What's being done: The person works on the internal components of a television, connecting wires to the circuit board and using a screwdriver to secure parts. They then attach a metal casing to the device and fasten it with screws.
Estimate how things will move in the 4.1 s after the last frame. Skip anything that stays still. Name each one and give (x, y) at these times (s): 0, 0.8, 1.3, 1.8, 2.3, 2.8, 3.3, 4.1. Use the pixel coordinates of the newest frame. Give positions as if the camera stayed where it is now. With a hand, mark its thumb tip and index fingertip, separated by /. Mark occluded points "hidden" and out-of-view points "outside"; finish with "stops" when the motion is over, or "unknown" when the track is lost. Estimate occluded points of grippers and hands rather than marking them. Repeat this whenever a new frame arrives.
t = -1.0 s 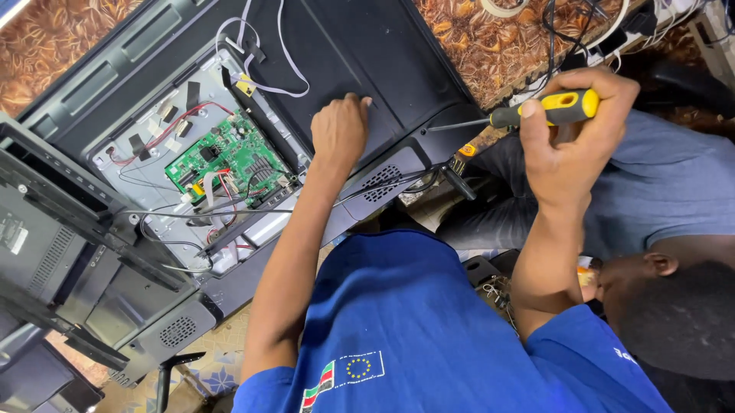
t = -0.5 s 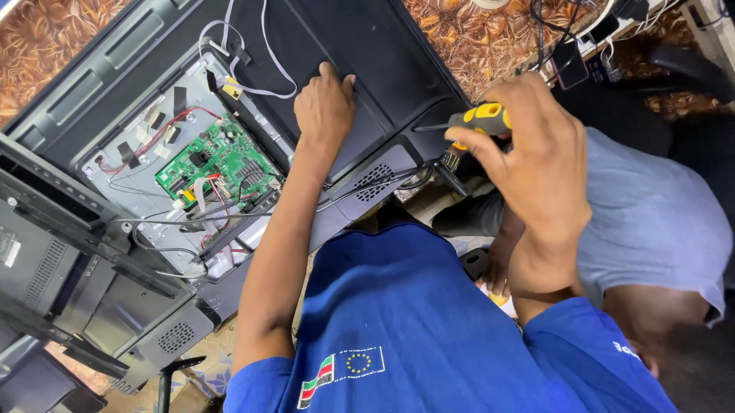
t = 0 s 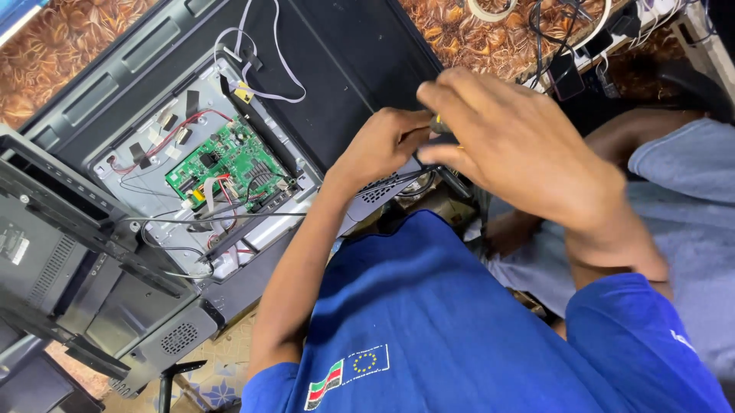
yellow and black screwdriver: (439, 123) (466, 104) (464, 107) (575, 83) (575, 84) (549, 115) stops
left hand: (427, 136)/(415, 143) (443, 128)/(437, 132) (444, 131)/(427, 122) (431, 92)/(401, 125) (421, 87)/(418, 116) (485, 105)/(492, 107) (481, 99)/(479, 110) (481, 107)/(486, 113)
right hand: (431, 157)/(429, 101) (477, 131)/(441, 101) (446, 126)/(454, 69) (588, 81)/(618, 45) (591, 74)/(602, 59) (550, 119)/(563, 104) (546, 121)/(580, 100) (546, 133)/(568, 110)

